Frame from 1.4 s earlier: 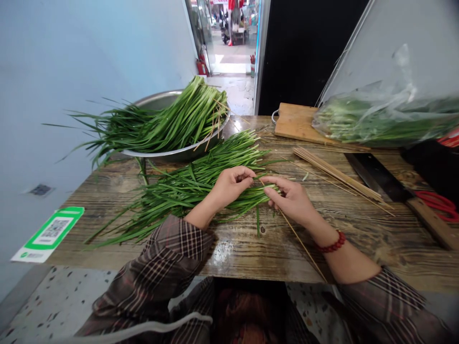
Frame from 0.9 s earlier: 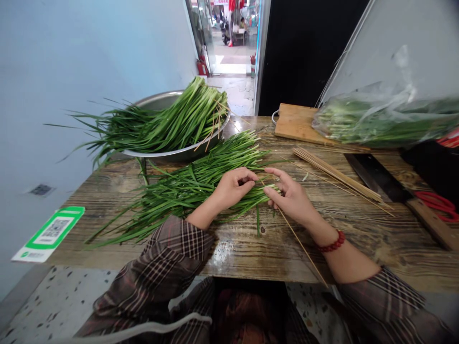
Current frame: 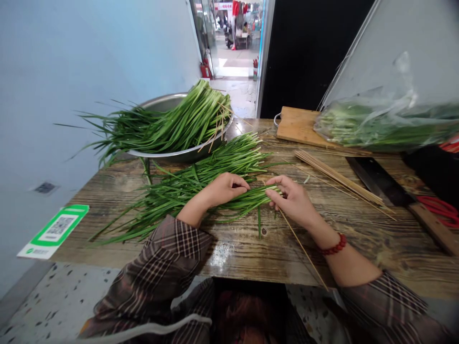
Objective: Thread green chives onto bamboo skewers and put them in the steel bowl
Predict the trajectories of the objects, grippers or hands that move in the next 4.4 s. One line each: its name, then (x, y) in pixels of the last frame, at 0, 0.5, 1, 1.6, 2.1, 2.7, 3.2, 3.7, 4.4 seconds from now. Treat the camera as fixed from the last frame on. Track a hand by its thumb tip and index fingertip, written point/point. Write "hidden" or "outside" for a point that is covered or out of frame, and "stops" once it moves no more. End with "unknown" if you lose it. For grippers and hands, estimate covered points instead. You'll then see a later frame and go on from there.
left hand: (247, 190)/(251, 192) (247, 182)/(247, 186) (247, 166)/(247, 169) (257, 180)/(262, 179) (255, 181)/(260, 181) (261, 193)/(263, 193) (256, 185)/(258, 184) (236, 175)/(239, 177) (241, 183)/(240, 185)
right hand: (266, 192)/(267, 187) (266, 192)/(266, 187) (266, 192)/(265, 187) (267, 190)/(262, 183) (267, 190)/(268, 174) (264, 193)/(266, 187) (265, 190)/(267, 195) stops

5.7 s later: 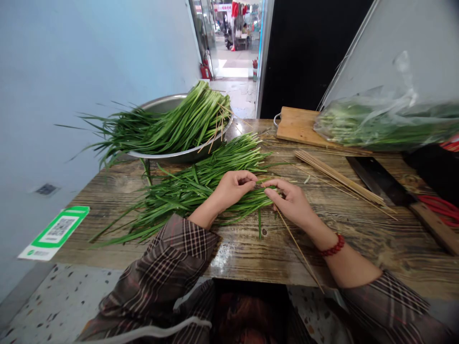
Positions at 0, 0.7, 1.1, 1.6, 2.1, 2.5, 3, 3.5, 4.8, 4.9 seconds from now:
green chive stalk: hidden hidden hidden hidden hidden hidden (250, 172) (257, 177) stops
left hand: (257, 184)/(259, 185) (256, 185)/(259, 186) (259, 189)/(263, 190) (239, 163)/(243, 162) (244, 161)/(248, 161) (238, 175)/(239, 176) (242, 174)/(244, 174) (259, 182)/(258, 180) stops
right hand: (265, 191)/(261, 188) (266, 192)/(261, 189) (264, 193)/(266, 188) (265, 191)/(267, 185) (266, 190)/(267, 184) (267, 190)/(270, 191) (267, 190)/(269, 189) (267, 190)/(263, 186) stops

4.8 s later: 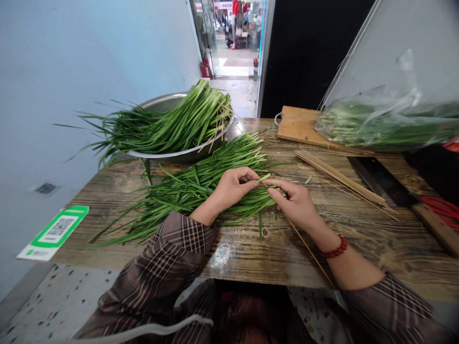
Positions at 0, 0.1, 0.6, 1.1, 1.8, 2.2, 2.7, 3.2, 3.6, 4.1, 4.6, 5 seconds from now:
bamboo skewer: (298, 235) (298, 235) (300, 236) (301, 236) (300, 234) (294, 209) (288, 205) (284, 221) (283, 245) (289, 229) stops
small bunch of green chives: (247, 203) (248, 203) (247, 204) (248, 204) (250, 205) (245, 192) (244, 195) (246, 205) (244, 207) (246, 199) stops
left hand: (260, 184)/(259, 183) (260, 184)/(259, 183) (262, 186)/(260, 186) (261, 184)/(259, 185) (267, 189)/(266, 191) (257, 176)/(252, 183) (261, 175)/(258, 190) (268, 191)/(261, 201) (246, 172)/(248, 172) (245, 163)/(248, 162) (252, 167)/(252, 168) (254, 175)/(257, 171)
right hand: (269, 191)/(262, 184) (269, 191)/(262, 184) (269, 191)/(265, 182) (268, 192)/(266, 175) (273, 185)/(270, 175) (274, 185)/(269, 188) (269, 191)/(268, 198) (266, 193)/(269, 195) (265, 192)/(269, 195) (270, 183)/(270, 187) (269, 186)/(267, 188) (272, 186)/(266, 184)

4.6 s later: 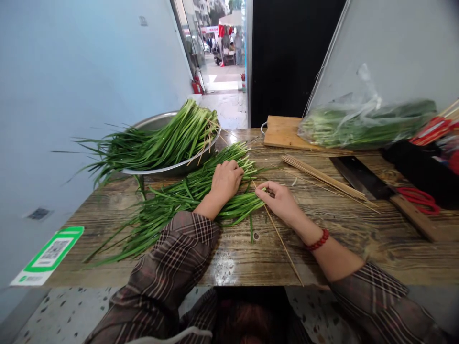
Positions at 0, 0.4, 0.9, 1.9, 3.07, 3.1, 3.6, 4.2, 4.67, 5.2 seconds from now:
left hand: (241, 175)/(242, 177) (242, 182)/(245, 179) (242, 186)/(245, 185) (244, 188)/(250, 188) (233, 179)/(237, 173) (234, 179)/(237, 173) (235, 181)/(238, 181) (243, 185)/(245, 187) stops

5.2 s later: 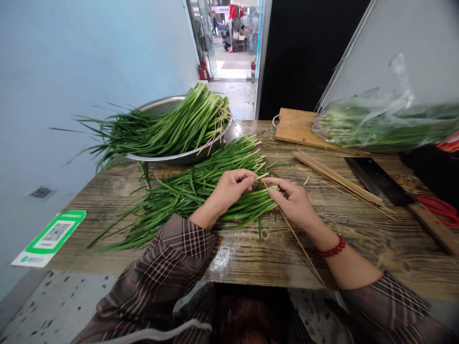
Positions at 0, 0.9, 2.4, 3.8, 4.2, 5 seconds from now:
green chive stalk: hidden hidden (256, 172) (259, 179) (261, 180) hidden
left hand: (257, 179)/(259, 181) (258, 181)/(260, 184) (244, 178)/(252, 175) (255, 183)/(262, 182) (255, 185)/(262, 184) (244, 176)/(249, 172)
right hand: (270, 191)/(261, 183) (269, 191)/(267, 172) (269, 190)/(264, 181) (270, 190)/(270, 170) (271, 191)/(268, 174) (269, 191)/(267, 185)

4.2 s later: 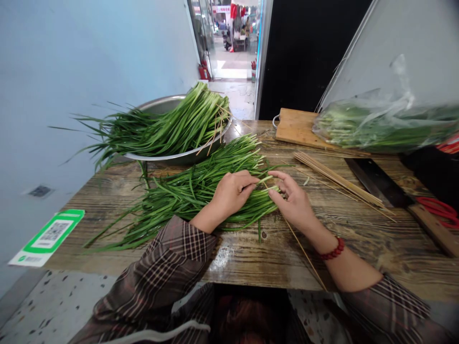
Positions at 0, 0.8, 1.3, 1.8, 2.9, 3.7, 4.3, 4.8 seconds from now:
left hand: (255, 185)/(262, 185) (243, 176)/(248, 172) (255, 180)/(253, 179) (247, 159)/(244, 161) (222, 180)/(228, 176) (248, 173)/(249, 176) (255, 180)/(260, 180) (256, 181)/(261, 182)
right hand: (271, 191)/(268, 174) (269, 192)/(267, 185) (270, 191)/(267, 184) (271, 191)/(268, 183) (271, 192)/(267, 185) (270, 191)/(265, 182) (270, 192)/(264, 184) (269, 192)/(264, 185)

